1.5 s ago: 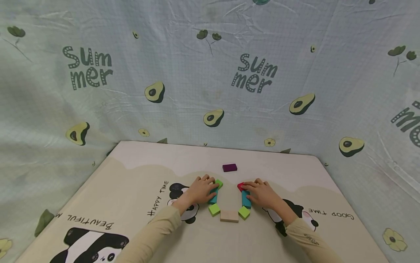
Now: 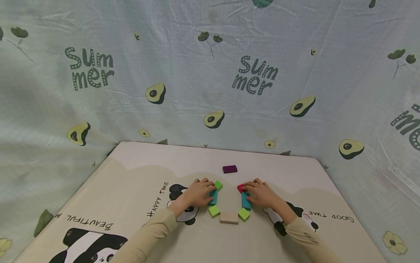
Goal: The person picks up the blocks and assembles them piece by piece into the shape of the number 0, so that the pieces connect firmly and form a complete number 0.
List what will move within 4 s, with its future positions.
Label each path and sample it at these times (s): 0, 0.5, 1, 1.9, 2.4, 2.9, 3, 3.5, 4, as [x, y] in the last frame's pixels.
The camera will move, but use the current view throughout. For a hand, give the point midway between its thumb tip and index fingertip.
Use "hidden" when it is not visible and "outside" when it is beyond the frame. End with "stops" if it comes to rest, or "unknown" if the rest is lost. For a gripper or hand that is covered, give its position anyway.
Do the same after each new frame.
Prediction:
purple rectangular block: [230, 169] [230, 169] [230, 169] [230, 170] [230, 174] [229, 178] [229, 179] [230, 181] hidden
right hand: [241, 194] [239, 185] [233, 171] [228, 172] [229, 175] [229, 178] stops

